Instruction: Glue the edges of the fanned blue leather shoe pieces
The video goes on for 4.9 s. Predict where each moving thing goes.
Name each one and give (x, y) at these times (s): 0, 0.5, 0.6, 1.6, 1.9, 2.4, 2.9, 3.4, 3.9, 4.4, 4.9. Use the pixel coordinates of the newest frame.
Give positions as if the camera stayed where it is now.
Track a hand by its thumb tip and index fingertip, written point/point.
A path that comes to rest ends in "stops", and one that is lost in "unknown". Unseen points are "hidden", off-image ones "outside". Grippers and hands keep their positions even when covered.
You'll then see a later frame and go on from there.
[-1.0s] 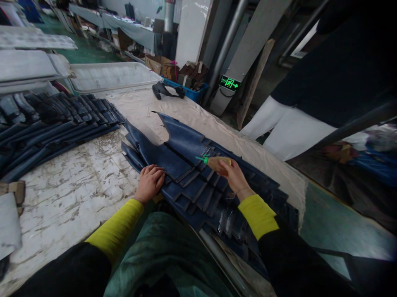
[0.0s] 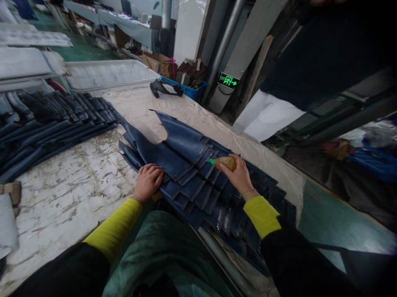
glue squeeze bottle with green nozzle: (225, 163) (229, 156) (225, 160) (218, 171) (216, 175) (212, 180) (206, 185) (205, 186) (214, 174) (214, 174) (217, 170)
right hand: (220, 165)/(228, 156) (224, 159)/(232, 149) (222, 162)/(229, 152) (217, 171)/(222, 163) (216, 173)/(219, 167) (213, 179)/(216, 171) (208, 187)/(210, 175) (205, 188)/(209, 175) (211, 177)/(216, 166) (211, 178)/(215, 166) (214, 174)/(216, 163)

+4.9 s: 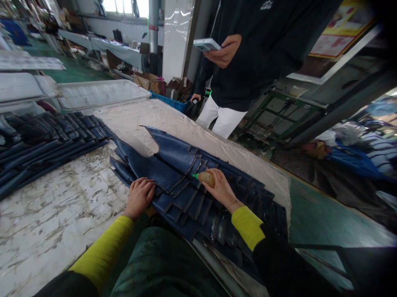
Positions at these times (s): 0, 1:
glue squeeze bottle with green nozzle: (206, 178) (210, 169)
right hand: (204, 182)/(205, 171) (208, 173)/(210, 163)

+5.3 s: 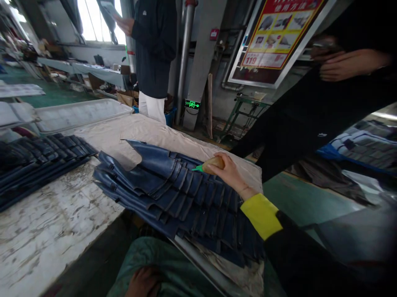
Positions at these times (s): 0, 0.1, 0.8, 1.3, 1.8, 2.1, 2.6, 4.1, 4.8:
glue squeeze bottle with green nozzle: (212, 164) (206, 163) (197, 161) (198, 162) (197, 169) (198, 166) (196, 178) (193, 191) (188, 201)
left hand: (159, 283)/(164, 281) (159, 284)/(163, 281) (158, 285)/(162, 278) (158, 285)/(161, 279) (158, 285)/(162, 279) (154, 267)/(161, 260) (156, 210)/(160, 203) (154, 214)/(159, 208) (154, 215)/(159, 208)
right hand: (209, 165)/(214, 156) (203, 165)/(207, 155) (192, 164)/(196, 154) (193, 165)/(197, 155) (193, 170)/(198, 163) (194, 169)/(200, 161) (193, 177)/(198, 173) (192, 190)/(194, 183) (187, 202)/(189, 191)

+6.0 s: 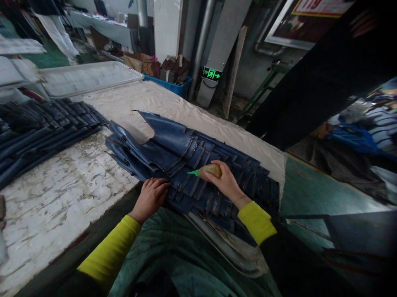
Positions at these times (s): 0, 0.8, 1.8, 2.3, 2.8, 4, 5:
glue squeeze bottle with green nozzle: (208, 172) (211, 163) (217, 158) (227, 160) (234, 152) (231, 150) (223, 164)
right hand: (206, 173)/(211, 163) (208, 166)/(212, 156) (218, 159)/(222, 152) (238, 151)/(230, 155) (238, 148)/(239, 145) (233, 148)/(237, 144) (222, 164)/(226, 157)

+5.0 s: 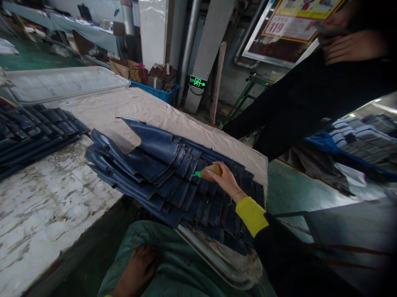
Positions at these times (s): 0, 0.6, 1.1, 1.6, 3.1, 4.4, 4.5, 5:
glue squeeze bottle with green nozzle: (210, 172) (209, 175) (209, 179) (208, 187) (203, 203) (206, 177) (207, 174) (208, 162)
right hand: (209, 171)/(212, 164) (209, 173)/(211, 168) (208, 179)/(211, 171) (209, 186)/(210, 178) (203, 208)/(205, 191) (203, 180)/(206, 169) (204, 177)/(206, 166) (206, 166)/(208, 156)

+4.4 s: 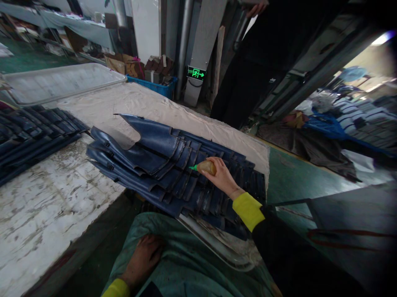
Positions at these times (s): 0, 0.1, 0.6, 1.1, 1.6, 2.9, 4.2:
glue squeeze bottle with green nozzle: (206, 167) (206, 164) (208, 153) (227, 155) (227, 157) (217, 172) (213, 194)
right hand: (203, 171)/(206, 160) (203, 168)/(205, 158) (205, 157)/(207, 147) (228, 154)/(232, 149) (224, 157)/(230, 149) (217, 170)/(220, 163) (215, 192)/(214, 182)

